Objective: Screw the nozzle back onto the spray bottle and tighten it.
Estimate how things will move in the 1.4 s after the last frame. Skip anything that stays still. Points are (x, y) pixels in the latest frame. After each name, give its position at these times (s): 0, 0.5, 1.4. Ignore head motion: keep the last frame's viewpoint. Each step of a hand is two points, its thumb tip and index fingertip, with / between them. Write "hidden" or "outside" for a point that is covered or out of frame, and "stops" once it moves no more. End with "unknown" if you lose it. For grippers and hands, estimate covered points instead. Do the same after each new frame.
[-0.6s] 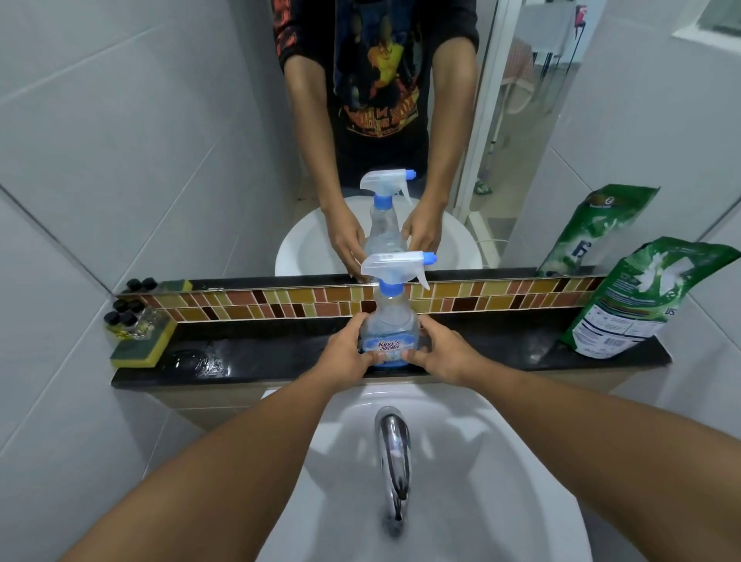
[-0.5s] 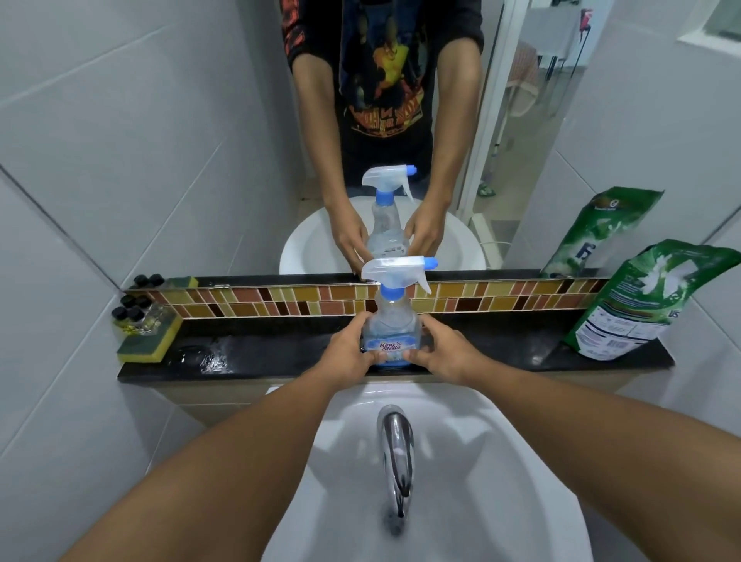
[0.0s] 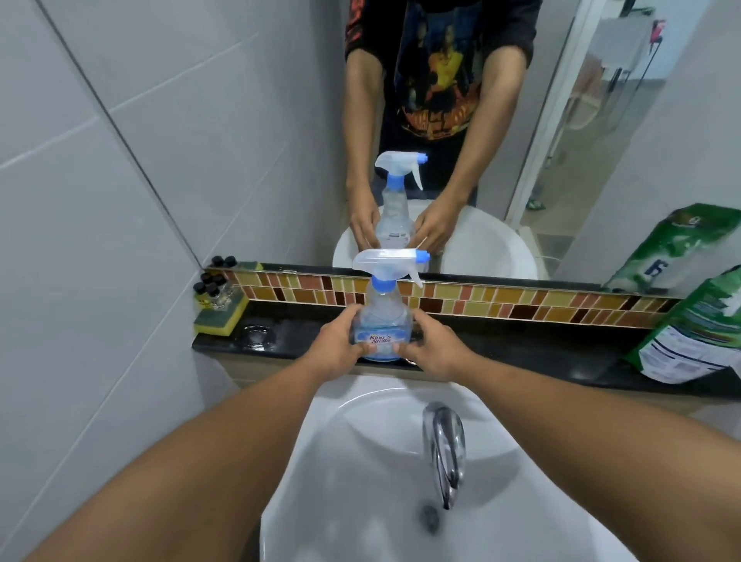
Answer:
clear spray bottle with white and blue nozzle: (384, 309) (291, 309) (243, 295)
left hand: (377, 349)/(373, 316) (284, 345)/(280, 312) (239, 328)/(234, 295)
right hand: (393, 348)/(394, 321) (295, 345)/(299, 318) (248, 326)/(257, 306)

